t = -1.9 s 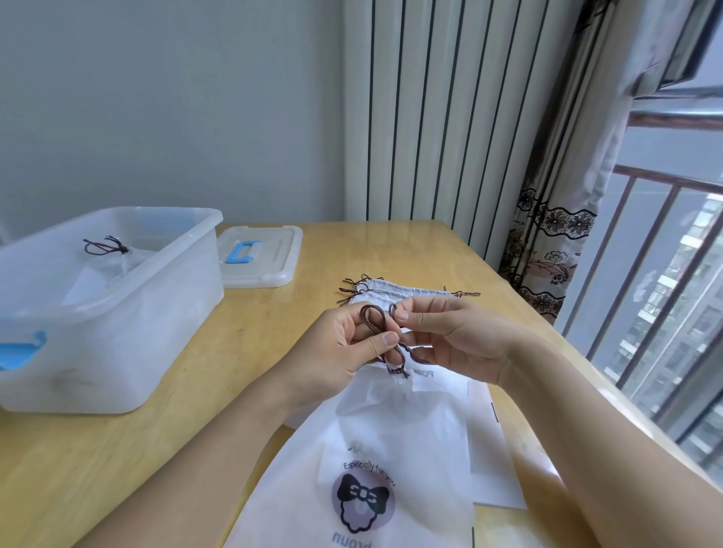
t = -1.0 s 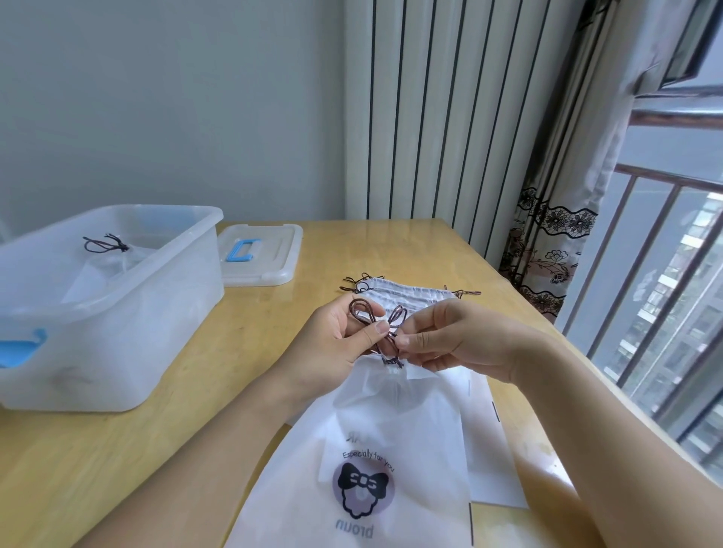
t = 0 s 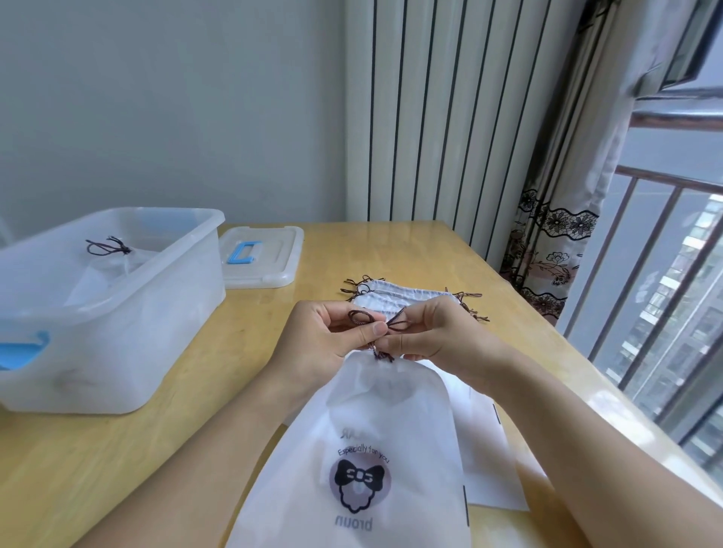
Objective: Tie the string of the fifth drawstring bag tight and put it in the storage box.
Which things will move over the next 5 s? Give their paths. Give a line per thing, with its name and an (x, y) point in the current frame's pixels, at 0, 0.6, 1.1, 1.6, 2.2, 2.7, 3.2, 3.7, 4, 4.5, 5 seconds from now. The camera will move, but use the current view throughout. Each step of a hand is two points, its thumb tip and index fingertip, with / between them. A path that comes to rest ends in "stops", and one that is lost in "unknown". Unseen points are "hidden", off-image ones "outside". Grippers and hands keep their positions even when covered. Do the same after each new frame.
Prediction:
white drawstring bag with bow print: (360, 463) (348, 458) (348, 464) (349, 469) (350, 467) (350, 462) (365, 452) (342, 457) (352, 450) (366, 448) (366, 449)
left hand: (382, 328)/(381, 321) (381, 330)/(384, 322) (387, 339)/(389, 332) (392, 345)/(394, 346) (386, 336)/(385, 340) (382, 332)/(383, 330) (379, 324)/(379, 318) (386, 329)/(383, 320) (386, 331)/(383, 320) (382, 327)/(391, 318) (383, 330)/(392, 319)
right hand: (381, 347)/(385, 347) (390, 338)/(388, 333) (407, 354)/(397, 356) (416, 356)/(412, 360) (399, 352)/(400, 352) (384, 353)/(392, 335) (389, 331)/(390, 330) (398, 334)/(409, 339) (407, 324)/(413, 335) (405, 326)/(394, 322) (406, 320)/(403, 304)

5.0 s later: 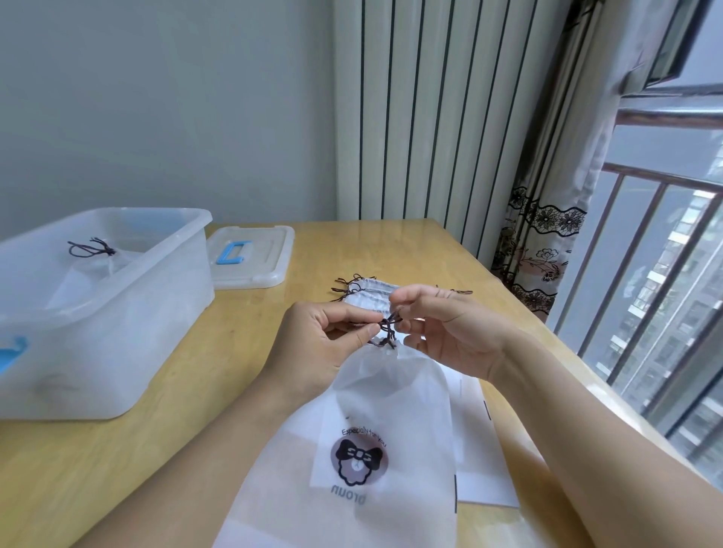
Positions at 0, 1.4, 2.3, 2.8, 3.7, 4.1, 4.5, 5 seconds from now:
white drawstring bag with bow print: (357, 449) (334, 448) (350, 446) (343, 448) (352, 443) (345, 443) stops
left hand: (373, 329)/(382, 317) (373, 326)/(380, 319) (358, 321)/(365, 316) (378, 330)/(378, 324) (359, 302)/(364, 314) (359, 307)/(368, 296) (365, 317)/(382, 311) (363, 313)/(377, 312)
right hand: (396, 318)/(392, 302) (369, 339)/(377, 345) (375, 312)/(378, 338) (374, 310)/(386, 338) (379, 304)/(390, 327) (375, 305)/(390, 330) (377, 308)/(386, 331) (374, 307)/(378, 329)

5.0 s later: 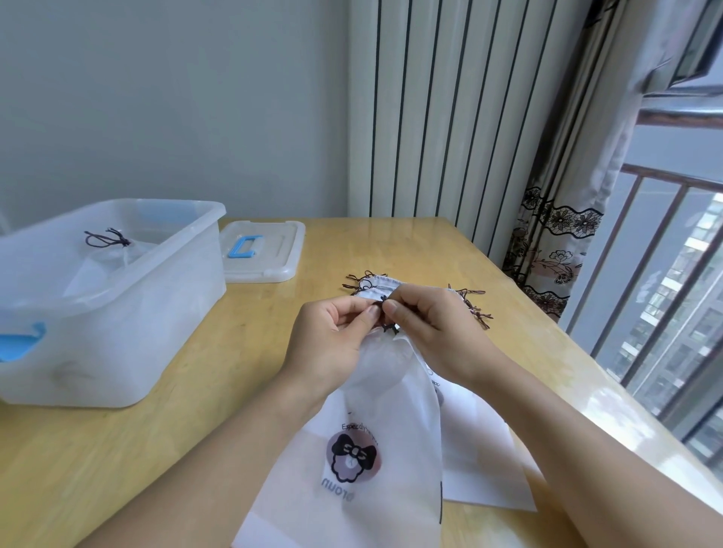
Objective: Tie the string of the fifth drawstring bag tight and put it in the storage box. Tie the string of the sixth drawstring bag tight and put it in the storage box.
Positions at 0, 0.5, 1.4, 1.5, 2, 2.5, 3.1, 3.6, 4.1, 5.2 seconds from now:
white drawstring bag with bow print: (356, 444) (367, 449) (347, 446) (347, 445) (340, 446) (335, 447) (325, 425) (355, 396) (149, 228) hidden
left hand: (376, 310)/(390, 309) (373, 321)/(387, 325) (384, 319)/(399, 310) (388, 321)/(401, 312) (393, 331)/(398, 311) (384, 327)/(391, 325) (333, 319)/(337, 325) (363, 289)/(339, 278) (136, 157)/(124, 152) (51, 228)/(52, 249)
right hand: (387, 304)/(391, 326) (389, 310)/(376, 311) (395, 314)/(382, 329) (394, 314)/(380, 331) (394, 321)/(388, 333) (389, 325)/(393, 337) (419, 311)/(421, 336) (382, 301)/(381, 306) (219, 204)/(219, 212) (134, 292)/(151, 289)

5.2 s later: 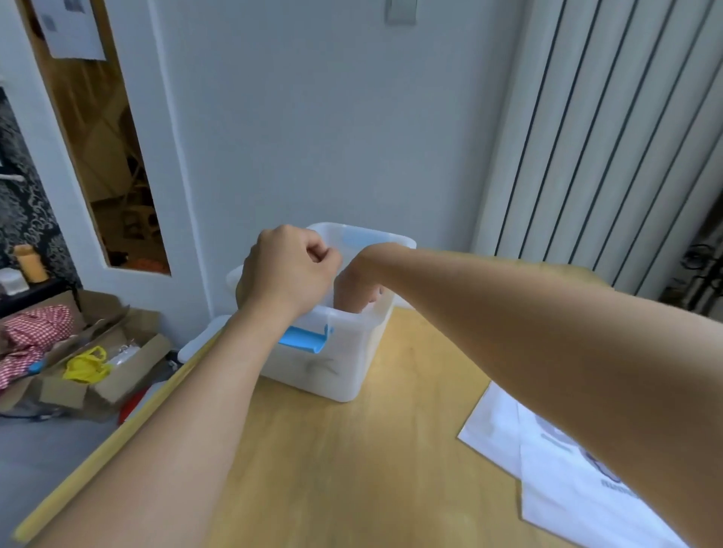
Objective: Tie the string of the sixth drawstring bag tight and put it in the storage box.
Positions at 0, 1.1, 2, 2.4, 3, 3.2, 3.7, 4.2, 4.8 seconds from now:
white drawstring bag with bow print: (587, 475) (574, 456) (590, 476) (576, 466) (574, 433) (589, 430) (575, 429) (556, 459) (538, 477)
left hand: (327, 252)/(323, 267) (524, 375)/(533, 364) (502, 350)/(496, 371) (479, 313)/(460, 346) (455, 308)/(463, 319) (479, 292)/(467, 315) (534, 385)/(528, 359) (536, 331)/(529, 355) (551, 349)/(536, 325)
right hand: (348, 306)/(362, 306) (594, 373)/(583, 362) (605, 352)/(634, 382) (622, 350)/(671, 385) (673, 329)/(701, 358) (716, 320)/outside (589, 403)/(589, 379) (601, 405)/(642, 425) (582, 412)/(637, 433)

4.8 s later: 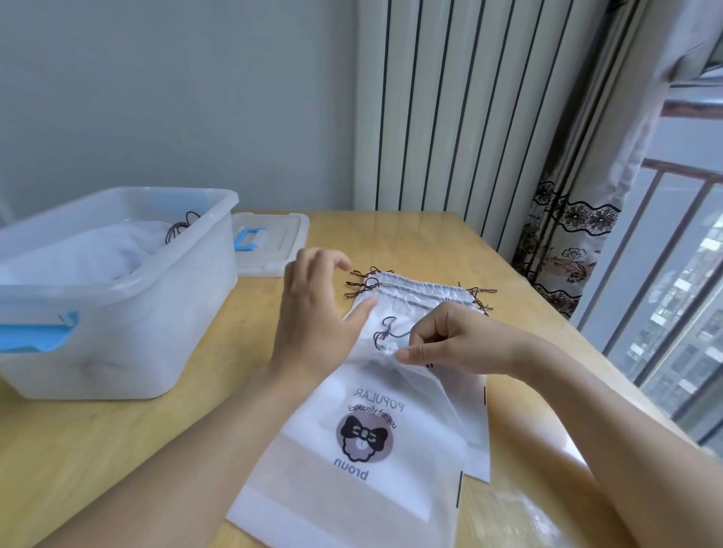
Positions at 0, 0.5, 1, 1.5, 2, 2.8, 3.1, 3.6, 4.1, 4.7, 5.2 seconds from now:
white drawstring bag with bow print: (365, 431) (375, 437) (380, 445) (393, 457) (412, 471) (419, 482) (423, 487) (422, 487) (448, 442) (397, 438) (405, 438)
left hand: (369, 297)/(350, 273) (395, 333)/(372, 348) (371, 292)/(385, 307) (392, 305)/(408, 326) (435, 371)/(425, 356) (448, 352)/(438, 383) (418, 305)/(433, 351) (395, 315)/(415, 327) (376, 294)/(405, 300) (355, 280)/(381, 298) (358, 282)/(390, 285)
right hand: (396, 356)/(442, 366) (397, 353)/(430, 361) (397, 358)/(425, 369) (424, 279)/(409, 272) (408, 271)/(395, 258) (424, 259)/(410, 228) (410, 271)/(410, 295) (394, 323)/(392, 319) (407, 287)/(427, 318) (384, 316)/(390, 342) (386, 302)/(376, 322)

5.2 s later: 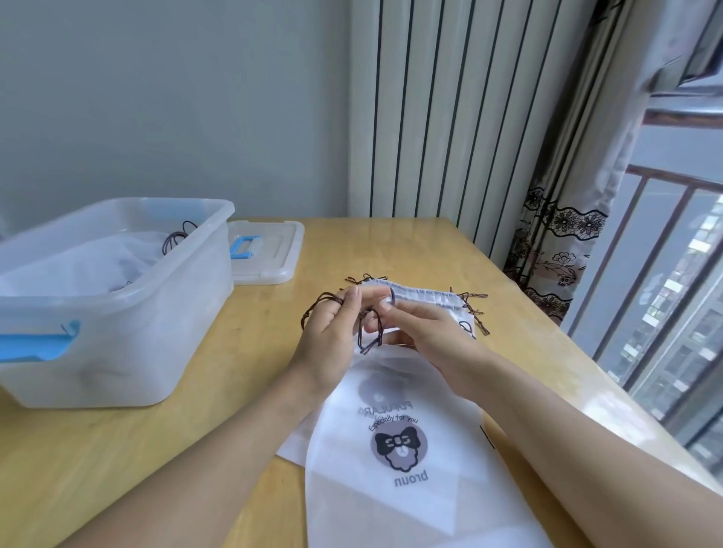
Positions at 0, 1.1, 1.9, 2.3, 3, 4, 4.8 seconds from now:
white drawstring bag with bow print: (399, 441) (393, 410) (373, 425) (357, 451) (379, 467) (385, 469) (390, 475)
left hand: (352, 289)/(383, 292) (331, 296)/(326, 304) (362, 312)/(346, 340) (368, 303)/(377, 331) (375, 315)/(380, 348) (384, 314)/(379, 348) (385, 317)/(405, 330)
right hand: (379, 308)/(370, 327) (381, 339)/(397, 340) (379, 332)/(421, 347) (383, 334)/(401, 355) (377, 322)/(374, 314) (391, 303)/(388, 314) (407, 285)/(416, 307)

